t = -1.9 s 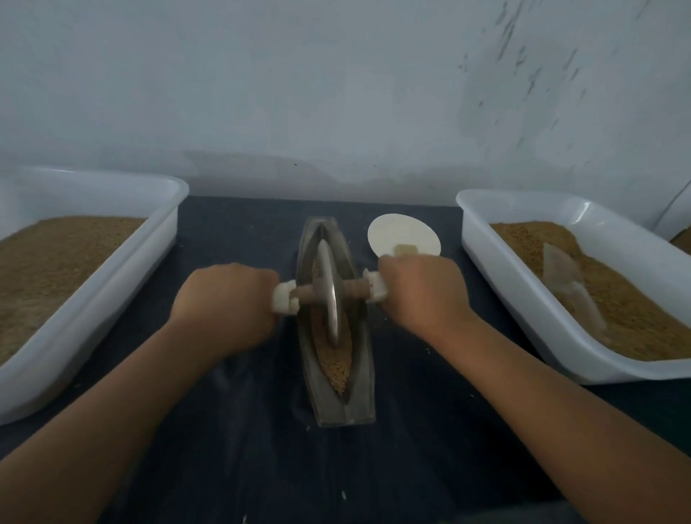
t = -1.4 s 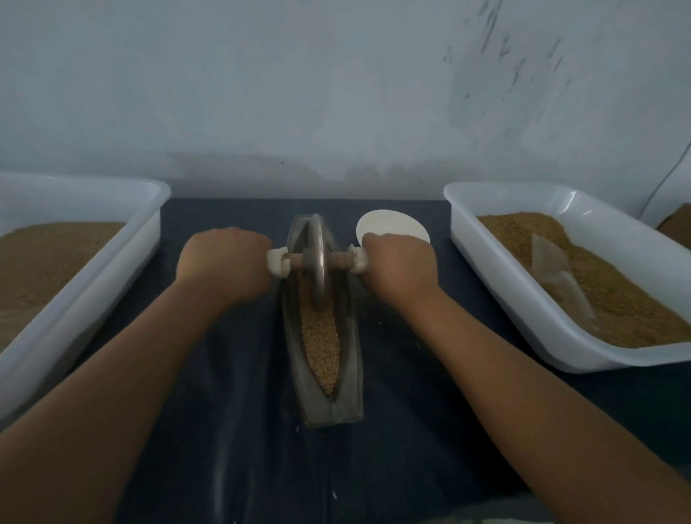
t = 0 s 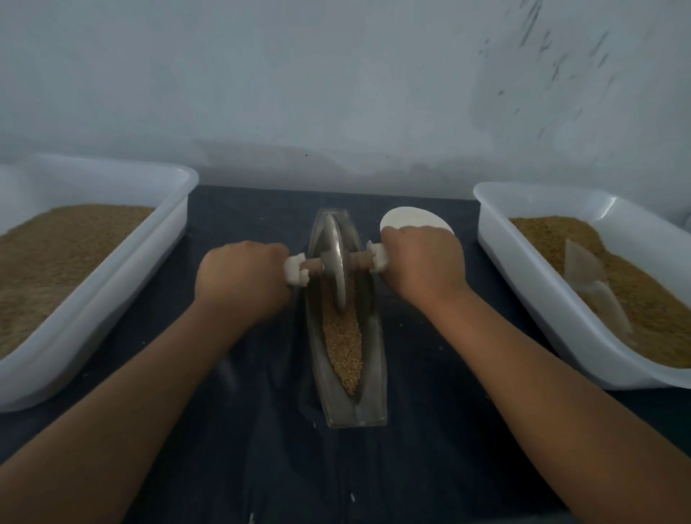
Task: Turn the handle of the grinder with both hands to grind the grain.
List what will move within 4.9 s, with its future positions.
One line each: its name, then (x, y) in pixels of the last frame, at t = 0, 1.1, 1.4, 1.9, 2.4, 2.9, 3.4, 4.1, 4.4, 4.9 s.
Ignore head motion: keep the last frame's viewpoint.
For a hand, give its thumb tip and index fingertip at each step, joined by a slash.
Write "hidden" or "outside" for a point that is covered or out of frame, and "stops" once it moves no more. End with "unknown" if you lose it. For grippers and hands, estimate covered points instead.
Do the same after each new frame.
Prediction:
metal grinding wheel with wooden axle handles: (337, 263) (336, 271) (347, 292) (335, 295) (345, 263) (340, 269) (342, 288) (347, 276) (340, 283) (344, 280)
left hand: (280, 274)/(269, 276) (283, 285)/(270, 284) (281, 299)/(268, 294) (277, 309)/(262, 305) (285, 272)/(276, 272) (283, 281)/(272, 278) (280, 301)/(266, 297) (280, 291)/(271, 287) (278, 299)/(266, 297) (280, 290)/(270, 287)
right hand: (390, 262)/(403, 260) (386, 266)/(402, 272) (391, 283)/(419, 297) (405, 295)/(416, 293) (381, 254)/(403, 267) (386, 265)/(405, 274) (396, 284)/(415, 290) (380, 262)/(406, 278) (395, 281)/(411, 284) (389, 276)/(411, 284)

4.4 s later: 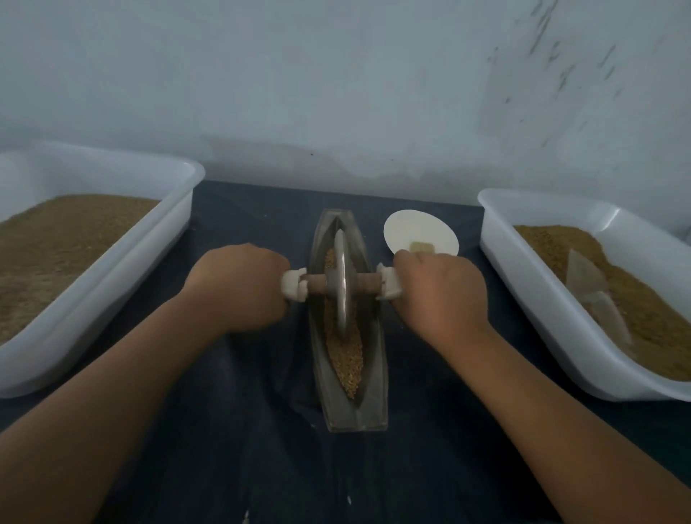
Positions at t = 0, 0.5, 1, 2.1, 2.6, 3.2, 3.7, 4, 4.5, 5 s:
metal grinding wheel with wooden axle handles: (342, 283) (347, 280) (351, 305) (344, 292) (344, 278) (343, 276) (341, 260) (348, 306) (347, 288) (348, 272)
left hand: (280, 296)/(269, 293) (283, 287)/(272, 284) (280, 313)/(267, 306) (284, 302)/(268, 297) (289, 286)/(273, 283) (282, 290)/(270, 287) (284, 268)/(271, 269) (278, 313)/(260, 307) (283, 290)/(267, 287) (286, 277)/(274, 272)
right hand: (398, 283)/(414, 286) (392, 278)/(414, 287) (398, 308)/(423, 310) (395, 287)/(418, 298) (386, 268)/(412, 282) (386, 264)/(409, 278) (382, 250)/(403, 263) (404, 313)/(424, 310) (396, 291)/(414, 294) (384, 259)/(405, 275)

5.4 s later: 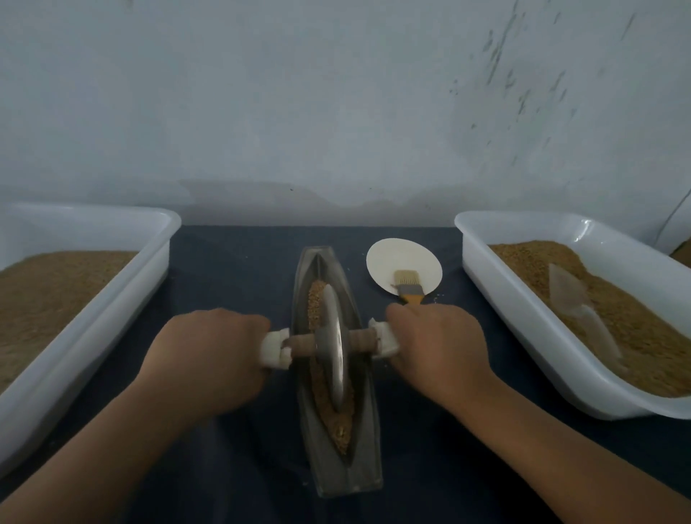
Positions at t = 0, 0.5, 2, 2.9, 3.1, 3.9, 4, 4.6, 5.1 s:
metal grinding wheel with wooden axle handles: (333, 344) (329, 340) (330, 302) (330, 311) (338, 348) (333, 317) (328, 290) (328, 301) (337, 333)
left hand: (266, 356)/(248, 351) (264, 356)/(248, 352) (265, 313)/(255, 313) (264, 327)/(250, 330) (259, 364)/(241, 363) (263, 328)/(248, 328) (265, 302)/(252, 302) (263, 313)/(249, 313) (262, 345)/(246, 344)
right hand: (385, 337)/(407, 340) (387, 331)/(407, 337) (366, 295)/(397, 308) (368, 296)/(399, 310) (385, 340)/(420, 349) (379, 311)/(409, 320) (367, 281)/(395, 293) (369, 288)/(399, 301) (386, 325)/(416, 333)

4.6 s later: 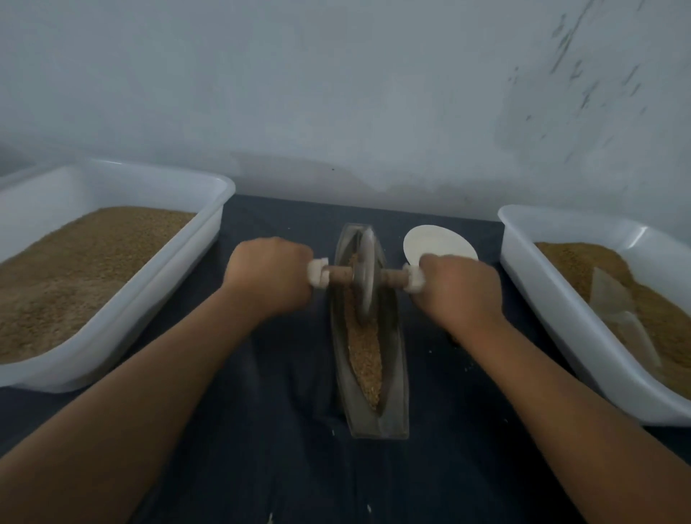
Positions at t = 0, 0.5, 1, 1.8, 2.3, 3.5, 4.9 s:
metal grinding wheel with wooden axle handles: (366, 276) (372, 306) (378, 318) (365, 303) (374, 317) (371, 293) (370, 305)
left hand: (305, 280)/(293, 278) (302, 308)/(289, 305) (298, 322)/(286, 312) (304, 312)/(284, 310) (300, 323)/(283, 320) (306, 291)/(290, 294) (305, 302)/(289, 302)
right hand: (406, 268)/(434, 284) (419, 305)/(448, 316) (421, 314)/(453, 331) (417, 292)/(445, 307) (420, 311)/(452, 326) (412, 289)/(441, 304) (416, 310)/(445, 319)

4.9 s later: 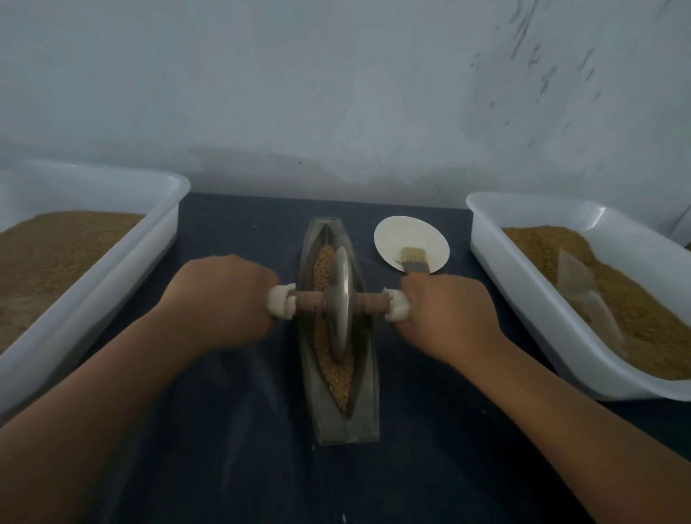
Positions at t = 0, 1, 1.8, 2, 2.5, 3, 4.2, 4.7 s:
metal grinding wheel with wooden axle handles: (340, 303) (341, 276) (335, 293) (339, 313) (345, 311) (336, 282) (334, 265) (337, 276)
left hand: (272, 305)/(254, 306) (274, 278)/(261, 279) (271, 308)/(256, 305) (268, 322)/(251, 319) (270, 320)/(253, 313) (271, 298)/(258, 296) (272, 277)/(261, 276) (271, 284)/(259, 286)
right hand: (388, 304)/(417, 312) (378, 268)/(406, 287) (382, 281)/(412, 297) (389, 311)/(423, 318) (394, 313)/(419, 322) (377, 269)/(408, 288) (375, 258)/(400, 273) (378, 269)/(406, 283)

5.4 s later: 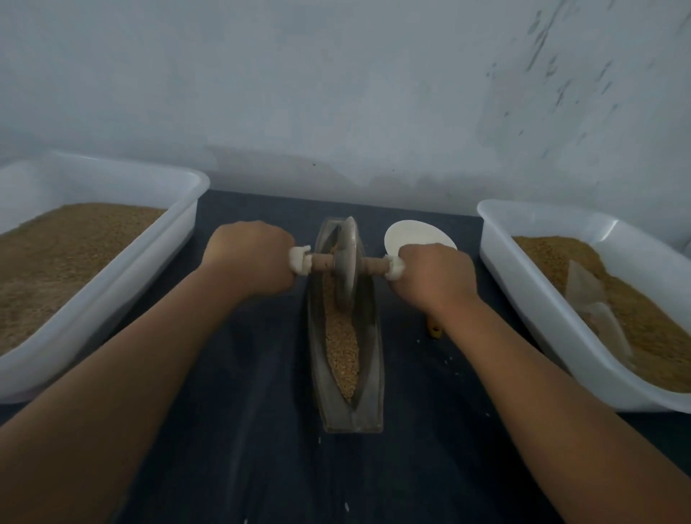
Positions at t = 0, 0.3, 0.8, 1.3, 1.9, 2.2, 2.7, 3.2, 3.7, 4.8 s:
metal grinding wheel with wooden axle handles: (347, 264) (344, 313) (351, 291) (346, 259) (348, 261) (349, 310) (345, 302) (345, 275) (352, 264) (349, 283)
left hand: (289, 267)/(278, 265) (274, 329)/(260, 326) (282, 296)/(270, 294) (292, 265)/(276, 268) (299, 261)/(278, 262) (277, 318)/(264, 316) (277, 318)/(262, 315) (285, 289)/(274, 288) (296, 268)/(282, 263) (286, 293)/(275, 290)
right hand: (385, 259)/(410, 276) (405, 315)/(430, 319) (393, 290)/(420, 303) (385, 253)/(411, 270) (384, 259)/(410, 280) (400, 306)/(431, 321) (395, 295)/(426, 310) (388, 269)/(418, 283) (385, 261)/(410, 280) (389, 278)/(417, 293)

